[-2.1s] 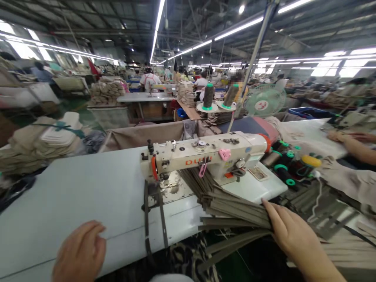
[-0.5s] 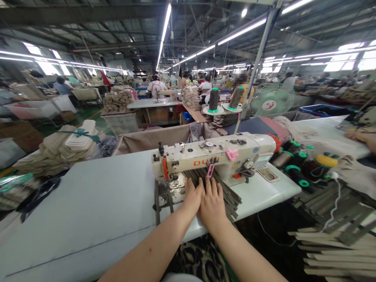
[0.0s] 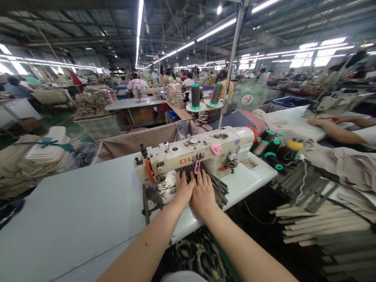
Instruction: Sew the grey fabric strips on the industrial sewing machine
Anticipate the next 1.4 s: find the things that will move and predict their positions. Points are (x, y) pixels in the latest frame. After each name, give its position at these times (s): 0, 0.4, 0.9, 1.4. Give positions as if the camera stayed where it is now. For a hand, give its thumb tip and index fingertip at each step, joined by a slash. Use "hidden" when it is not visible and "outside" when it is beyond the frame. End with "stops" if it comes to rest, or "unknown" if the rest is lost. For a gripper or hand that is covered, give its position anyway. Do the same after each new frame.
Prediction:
left hand: (193, 178)/(184, 171) (188, 179)/(183, 172) (192, 206)/(191, 192) (189, 205)/(189, 196)
right hand: (192, 187)/(191, 172) (196, 193)/(200, 177) (288, 187)/(292, 187) (304, 190)/(312, 191)

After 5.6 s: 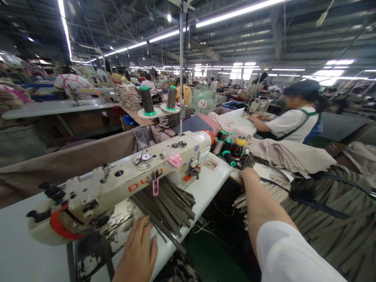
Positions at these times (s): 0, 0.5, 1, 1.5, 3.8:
bundle of grey fabric strips: (248, 162) (255, 164) (264, 167) (269, 159) (164, 203)
left hand: (153, 235)/(154, 224) (152, 235)/(154, 224) (152, 236)/(154, 224) (152, 236)/(154, 224) (145, 210)/(145, 196)

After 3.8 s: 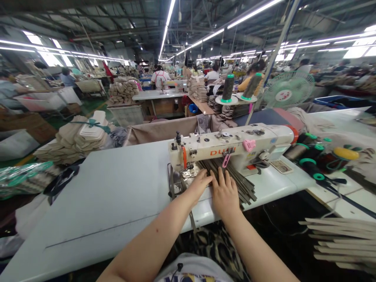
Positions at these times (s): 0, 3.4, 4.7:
bundle of grey fabric strips: (228, 179) (219, 181) (219, 181)
handful of grey fabric strips: hidden (218, 213) (207, 217)
single grey fabric strip: (189, 208) (186, 201) (183, 186)
left hand: (212, 177)/(210, 169) (176, 177)/(179, 183) (182, 189)/(182, 180)
right hand: (214, 186)/(211, 172) (207, 217)/(206, 219) (199, 227)/(201, 238)

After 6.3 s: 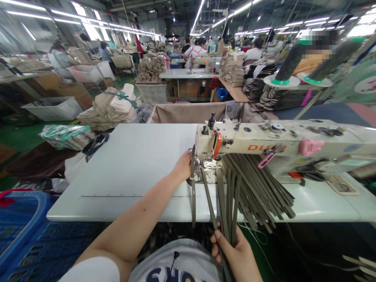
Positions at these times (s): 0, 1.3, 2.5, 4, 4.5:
left hand: (194, 161)/(199, 158) (196, 158)/(200, 153) (199, 177)/(204, 172) unknown
right hand: (215, 226)/(218, 226) (213, 220)/(214, 222) (217, 233)/(216, 236) (212, 225)/(212, 235) (212, 222)/(211, 232)

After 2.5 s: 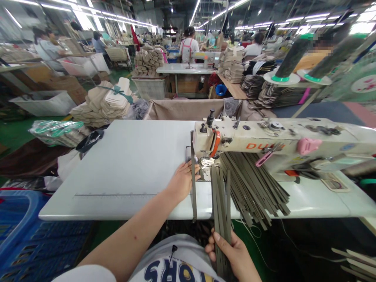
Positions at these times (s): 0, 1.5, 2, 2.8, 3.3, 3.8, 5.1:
right hand: (214, 231)/(213, 232) (209, 223)/(209, 232) (209, 220)/(208, 228) (216, 226)/(209, 230) (214, 231)/(210, 233) (216, 231)/(213, 235) (209, 219)/(211, 224)

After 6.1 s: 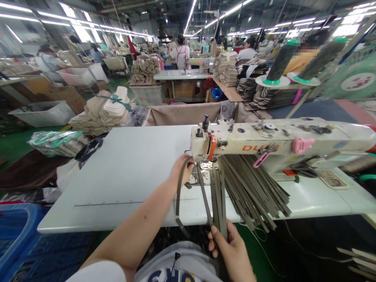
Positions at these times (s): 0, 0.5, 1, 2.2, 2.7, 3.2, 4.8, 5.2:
left hand: (192, 163)/(195, 162) (197, 182)/(202, 175) (199, 184)/(201, 175) unknown
right hand: (212, 223)/(212, 229) (219, 238)/(215, 241) (221, 242)/(214, 243) (213, 231)/(213, 231) (210, 222)/(210, 224) (209, 220)/(209, 223) (248, 196)/(249, 193) (254, 202)/(254, 203)

